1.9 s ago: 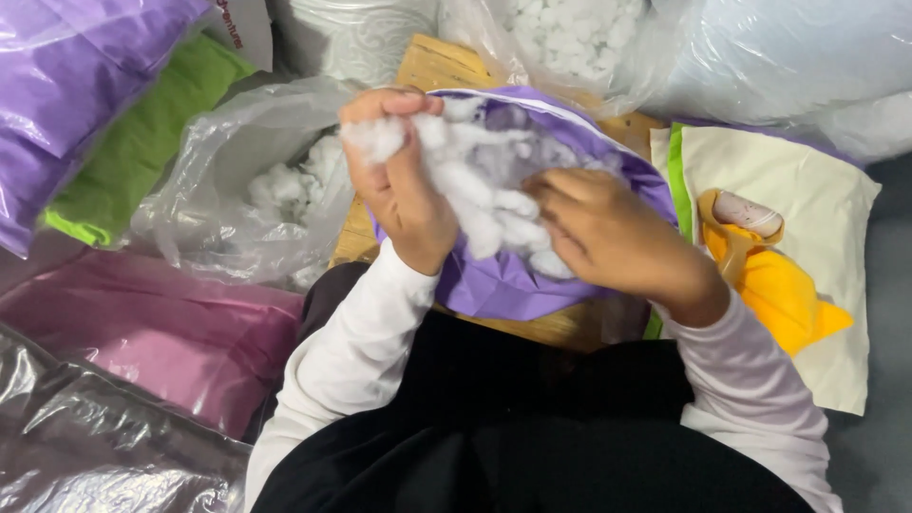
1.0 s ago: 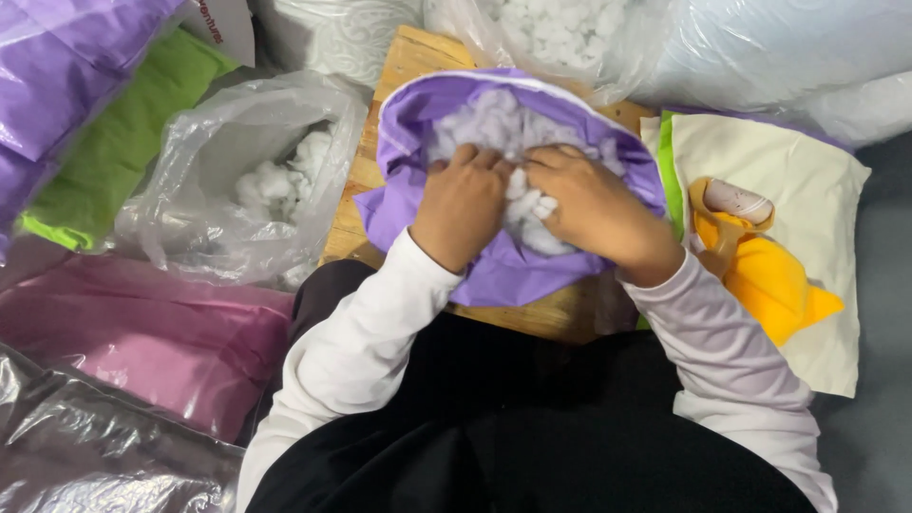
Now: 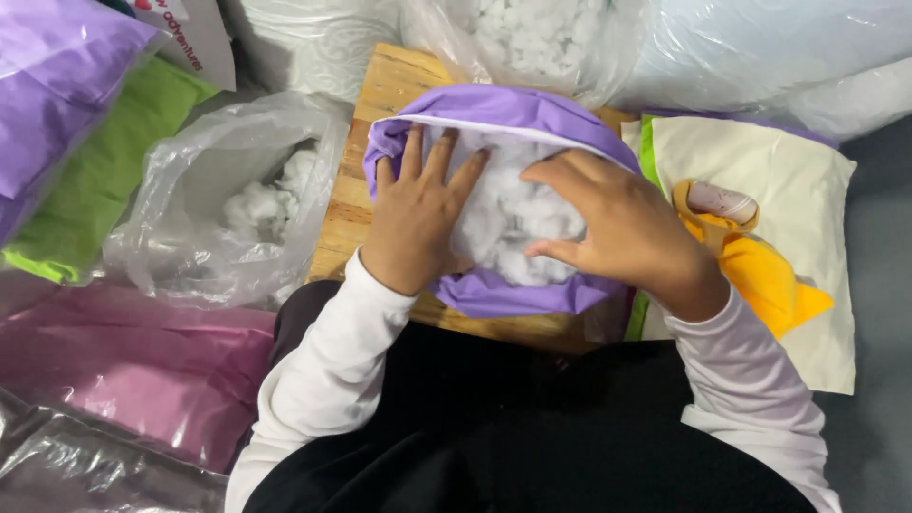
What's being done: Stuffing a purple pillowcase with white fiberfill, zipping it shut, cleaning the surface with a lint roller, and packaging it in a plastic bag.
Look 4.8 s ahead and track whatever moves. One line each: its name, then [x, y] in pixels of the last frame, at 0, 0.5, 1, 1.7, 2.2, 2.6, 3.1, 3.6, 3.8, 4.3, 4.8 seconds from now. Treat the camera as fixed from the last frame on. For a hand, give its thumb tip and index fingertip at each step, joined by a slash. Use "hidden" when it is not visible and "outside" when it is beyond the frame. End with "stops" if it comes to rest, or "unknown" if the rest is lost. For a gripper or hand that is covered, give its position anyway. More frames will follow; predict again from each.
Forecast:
purple zippered pillowcase: [506, 200] [494, 150] [467, 117] [465, 132] [472, 181] [465, 200] [465, 200] [465, 200] [465, 200] [465, 200] [482, 191]
handful of white fiberfill: hidden hidden hidden outside outside [536, 183] [507, 168] [505, 185] [519, 166] [518, 192] [498, 178]
left hand: [459, 268]/[484, 154] [446, 238]/[463, 95] [477, 142]/[467, 79] [453, 118]/[453, 100] [465, 137]/[425, 66] [521, 287]/[481, 90] [453, 168]/[440, 110] [433, 157]/[443, 155] [494, 174]/[466, 80] [439, 165]/[453, 158] [421, 152]/[406, 111]
right hand: [530, 258]/[524, 176] [578, 200]/[576, 119] [504, 23]/outside outside outside [563, 222]/[554, 199] [575, 195]/[555, 126] [543, 192]/[541, 157] [546, 192]/[552, 119] [553, 204]/[559, 160] [574, 192]/[559, 163]

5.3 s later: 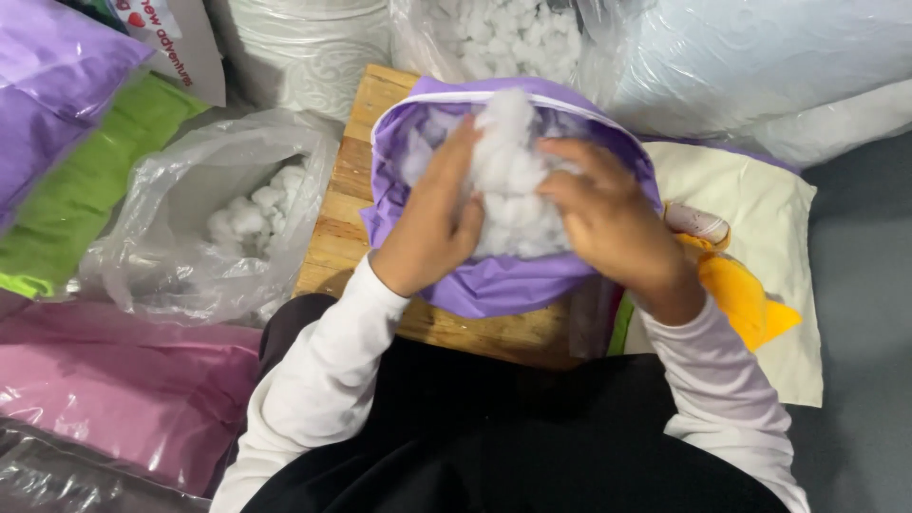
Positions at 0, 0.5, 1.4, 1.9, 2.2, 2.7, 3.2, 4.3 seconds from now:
purple zippered pillowcase: [510, 200] [499, 201] [505, 201] [525, 203] [534, 194] [530, 197] [510, 212] [536, 216]
left hand: [472, 200]/[484, 125] [396, 152]/[350, 113] [513, 227]/[541, 171] [467, 243]/[497, 208] [499, 240]/[532, 180] [421, 192]/[415, 186] [358, 119]/[403, 129] [363, 119]/[371, 101]
right hand: [559, 196]/[539, 193] [588, 189]/[576, 172] [543, 262]/[519, 223] [572, 211]/[578, 158] [550, 203]/[545, 160] [559, 252]/[553, 242] [649, 196]/[661, 174] [718, 196]/[707, 172]

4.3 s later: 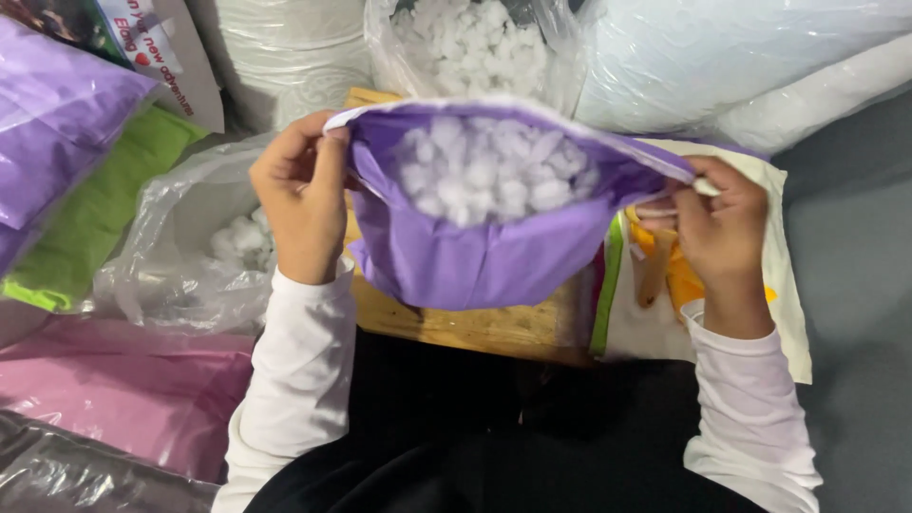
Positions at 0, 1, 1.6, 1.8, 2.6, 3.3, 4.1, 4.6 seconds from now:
purple zippered pillowcase: [492, 211] [429, 197] [425, 204] [420, 203] [428, 211] [498, 212] [484, 250] [486, 271]
left hand: [339, 135]/[345, 119] [568, 258]/[566, 235] [572, 255]/[588, 244] [572, 262]/[586, 256] [530, 252]/[527, 235] [303, 136]/[294, 123] [407, 193]/[381, 185] [463, 254]/[429, 216]
right hand: [679, 191]/[666, 169] [615, 245]/[632, 227] [595, 258]/[600, 253] [589, 264]/[598, 252] [618, 264]/[656, 280] [736, 172]/[773, 189] [585, 282]/[576, 237] [519, 275]/[554, 260]

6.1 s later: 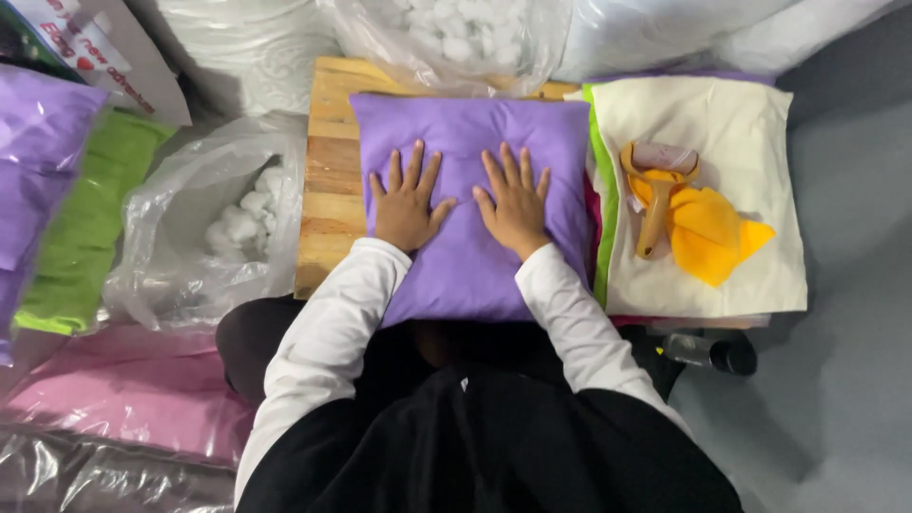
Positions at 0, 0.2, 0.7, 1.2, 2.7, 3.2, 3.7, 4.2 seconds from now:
purple zippered pillowcase: [473, 207] [471, 212] [476, 224] [466, 229] [487, 185] [467, 216] stops
left hand: [454, 203]/[439, 156] [447, 196]/[443, 153] [461, 275]/[447, 229] [465, 258]/[459, 220] [380, 222]/[371, 200] [419, 201]/[385, 157] [471, 194]/[456, 153] [467, 219]/[467, 174]
right hand: [476, 191]/[483, 154] [467, 206]/[478, 160] [488, 273]/[487, 237] [470, 264]/[462, 234] [578, 218]/[583, 188] [578, 206]/[596, 172] [475, 193]/[481, 151] [470, 226]/[474, 190]

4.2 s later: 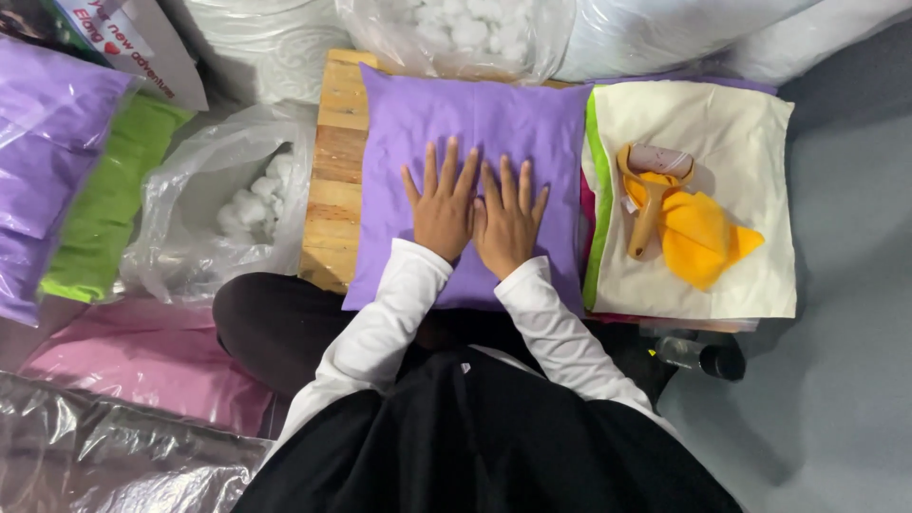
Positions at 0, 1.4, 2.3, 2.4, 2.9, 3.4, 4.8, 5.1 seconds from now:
lint roller with yellow handle: [654, 185] [654, 185] [654, 185] [654, 185] [632, 186] [370, 150] [454, 126] [447, 121]
left hand: [475, 197]/[477, 151] [434, 112]/[410, 94] [444, 249]/[417, 203] [444, 252]/[419, 208] [361, 201]/[365, 194] [375, 199]/[382, 208] [407, 212]/[365, 180] [404, 209]/[367, 181]
right hand: [477, 203]/[483, 168] [530, 122]/[549, 104] [488, 266]/[488, 231] [502, 262]/[499, 234] [627, 210]/[656, 177] [418, 186]/[408, 155] [478, 159]/[478, 125] [474, 162]/[476, 123]

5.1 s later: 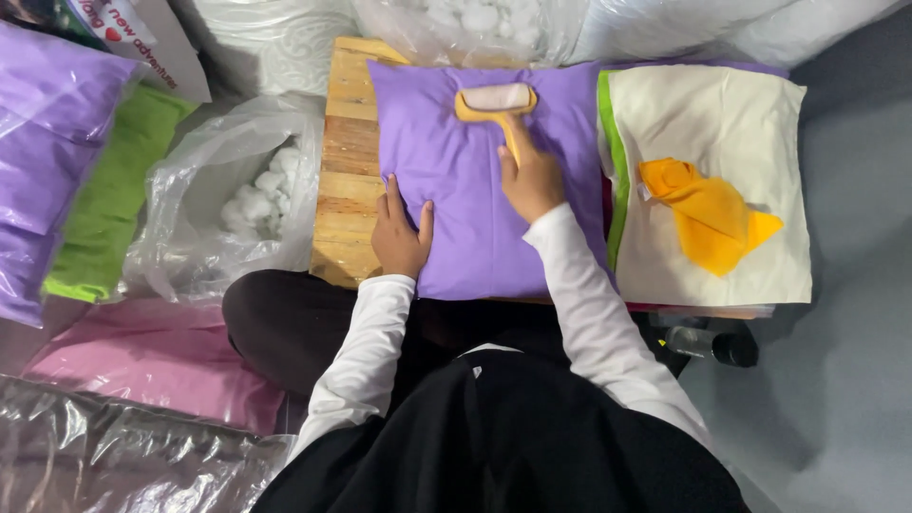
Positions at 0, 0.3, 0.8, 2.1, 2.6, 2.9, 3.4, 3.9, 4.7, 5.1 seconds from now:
lint roller with yellow handle: [503, 115] [550, 246] [616, 223] [623, 252] [543, 95] [563, 188] [599, 271] [477, 104] [559, 303] [450, 155]
left hand: [431, 205]/[393, 177] [431, 206]/[396, 178] [552, 260]/[542, 202] [519, 244]/[514, 205] [503, 247]/[490, 206] [503, 249]/[488, 207] [467, 225]/[462, 198] [465, 237]/[443, 198] [425, 221]/[410, 194] [428, 217]/[406, 192]
right hand: [504, 156]/[506, 116] [555, 289]/[548, 251] [611, 257]/[606, 226] [600, 285]/[596, 252] [534, 126]/[536, 96] [558, 231]/[557, 198] [608, 314]/[597, 278] [478, 134]/[473, 106] [589, 350]/[578, 308] [468, 193]/[461, 160]

